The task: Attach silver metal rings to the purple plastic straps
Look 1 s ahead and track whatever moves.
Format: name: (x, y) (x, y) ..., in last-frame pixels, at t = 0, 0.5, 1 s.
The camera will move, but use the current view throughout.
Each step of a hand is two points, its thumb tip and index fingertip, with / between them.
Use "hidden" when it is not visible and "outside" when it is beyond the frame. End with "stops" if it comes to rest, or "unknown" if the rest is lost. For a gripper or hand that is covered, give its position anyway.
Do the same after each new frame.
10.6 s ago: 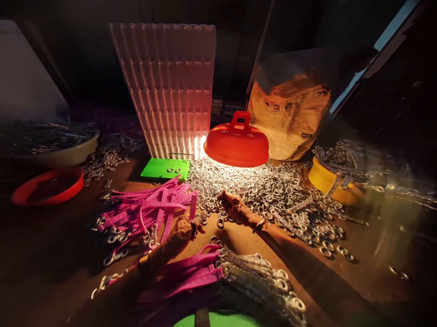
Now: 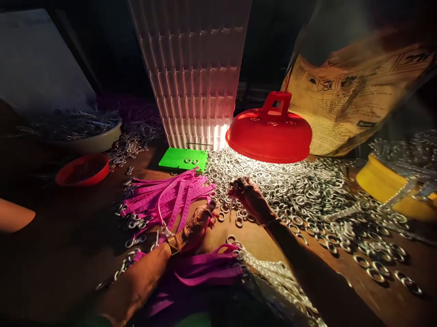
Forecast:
silver metal ring: (232, 191) (220, 205) (220, 214)
right hand: (235, 180)/(236, 184) (224, 201)/(225, 205) (221, 208)/(224, 211)

